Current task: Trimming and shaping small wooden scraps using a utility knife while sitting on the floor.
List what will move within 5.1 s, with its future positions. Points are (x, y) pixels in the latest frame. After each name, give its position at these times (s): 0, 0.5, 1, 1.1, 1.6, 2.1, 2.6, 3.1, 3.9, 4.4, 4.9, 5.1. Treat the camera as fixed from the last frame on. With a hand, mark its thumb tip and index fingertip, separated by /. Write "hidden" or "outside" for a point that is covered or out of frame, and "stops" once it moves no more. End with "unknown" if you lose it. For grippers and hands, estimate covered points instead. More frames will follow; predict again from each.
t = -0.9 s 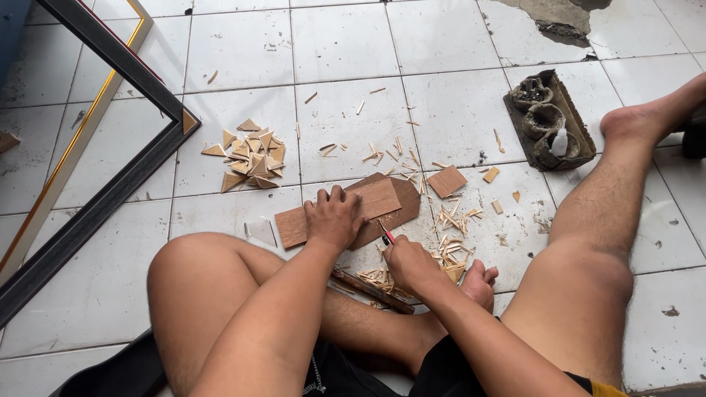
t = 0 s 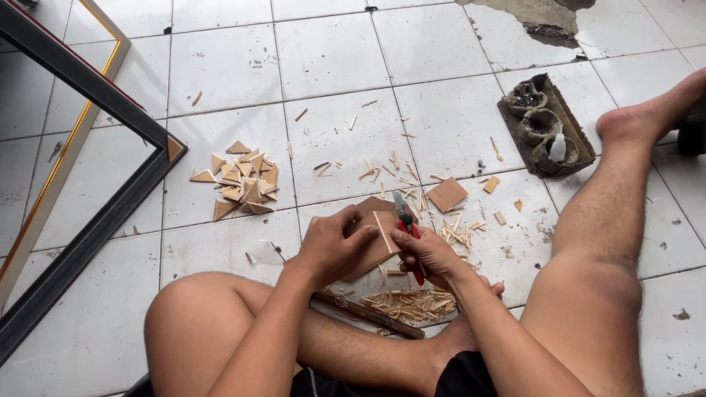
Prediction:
red utility knife: (409, 235) (468, 196) (419, 223) (397, 226) (380, 228) (378, 227) (387, 246) (409, 274) (430, 207) (476, 206) (380, 229) (372, 227)
thin plywood strip: (347, 254) (341, 243) (354, 235) (353, 233) (364, 228) (363, 228) (365, 233) (364, 234) (351, 238) (372, 227) (360, 232) (359, 232)
small plywood square: (387, 232) (442, 195) (443, 195) (443, 195) (443, 195) (443, 195) (443, 195) (443, 195) (443, 195) hidden hidden hidden
small plywood square: hidden hidden hidden hidden hidden hidden hidden hidden (402, 227) (444, 202) (438, 204) (438, 204)
left hand: (372, 228)/(362, 227) (385, 214)/(373, 211) (359, 256)/(350, 222) (361, 254)/(354, 225) (364, 251)/(360, 228) (363, 247)/(359, 231) (364, 249)/(357, 238) (362, 248)/(356, 232) (374, 222)/(364, 223) (373, 207)/(374, 203) (359, 254)/(354, 237) (358, 253)/(351, 238)
right hand: (394, 234)/(396, 237) (445, 198)/(451, 211) (416, 223)/(411, 233) (396, 232)/(393, 244) (376, 234)/(386, 244) (376, 230)/(387, 243) (385, 252)/(398, 265) (405, 279)/(416, 299) (409, 223)/(421, 229) (452, 207)/(461, 210) (377, 229)/(388, 237) (370, 229)/(382, 238)

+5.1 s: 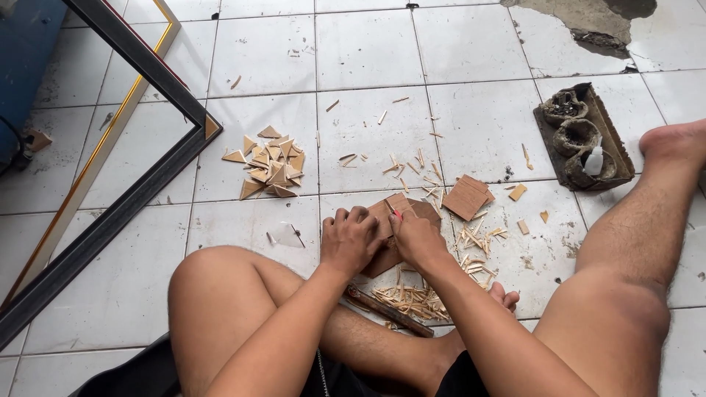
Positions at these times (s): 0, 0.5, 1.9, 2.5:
red utility knife: (395, 215) (408, 243) (504, 190) (403, 220)
thin plywood strip: (381, 218) (381, 221) (396, 215) (390, 220)
left hand: (378, 238)/(373, 223) (376, 237)/(370, 223) (399, 208)/(396, 197) (388, 240)/(383, 222)
right hand: (393, 216)/(403, 227) (405, 247)/(418, 261) (485, 192)/(494, 195) (406, 231)/(412, 236)

